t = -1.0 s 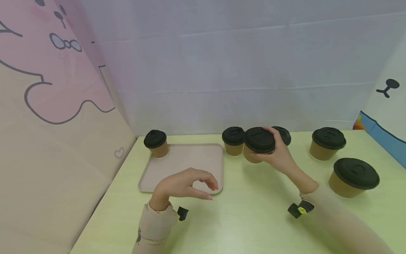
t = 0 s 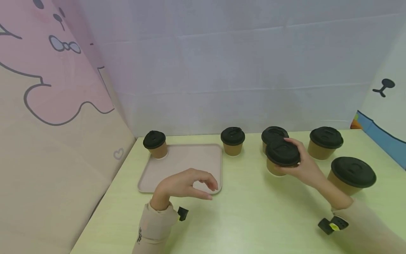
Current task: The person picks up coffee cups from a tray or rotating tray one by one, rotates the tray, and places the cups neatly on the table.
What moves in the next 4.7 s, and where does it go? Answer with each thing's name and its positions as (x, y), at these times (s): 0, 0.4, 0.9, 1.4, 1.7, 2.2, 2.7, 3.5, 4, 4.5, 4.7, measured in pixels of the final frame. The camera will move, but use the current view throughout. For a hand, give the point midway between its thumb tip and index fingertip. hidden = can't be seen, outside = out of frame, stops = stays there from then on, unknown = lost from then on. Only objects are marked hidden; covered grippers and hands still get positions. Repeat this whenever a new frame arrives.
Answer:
medium brown paper cup with black lid: (282, 157) (289, 163) (291, 170) stops
right hand: (280, 154) (287, 159) (289, 167) (288, 170) (288, 170) (289, 170) (292, 169) (300, 159) (301, 153) (299, 144) (298, 143)

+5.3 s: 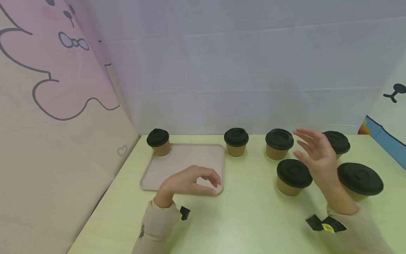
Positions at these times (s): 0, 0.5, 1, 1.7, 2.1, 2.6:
left hand: (216, 190) (214, 178) (211, 168) (206, 159) (194, 147) (155, 126)
right hand: (297, 140) (289, 142) (288, 143) stops

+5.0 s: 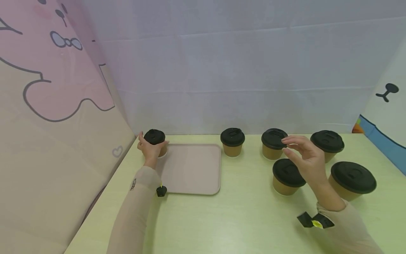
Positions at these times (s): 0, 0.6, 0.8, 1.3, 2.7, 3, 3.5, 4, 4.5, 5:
small brown paper cup with black lid: (155, 143) (156, 143) (156, 142) (156, 142) (163, 138) (167, 138) (174, 136) (182, 136) (189, 138) (197, 142)
left hand: (154, 136) (155, 137) (155, 137) (155, 138) (162, 134) (167, 133) (174, 132) (181, 132) (188, 134) (196, 138)

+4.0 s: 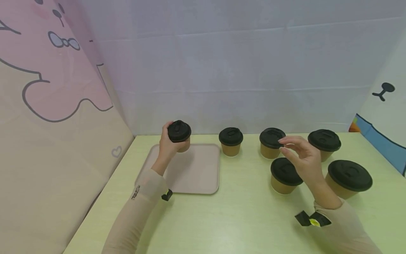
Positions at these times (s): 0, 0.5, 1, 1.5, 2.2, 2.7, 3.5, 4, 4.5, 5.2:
small brown paper cup with black lid: (180, 135) (187, 138) (196, 142) (207, 145) (218, 150) (225, 156) (231, 164) (234, 169) (235, 172) (234, 172)
left hand: (180, 131) (187, 134) (195, 137) (207, 141) (219, 146) (225, 152) (231, 159) (234, 165) (235, 168) (234, 169)

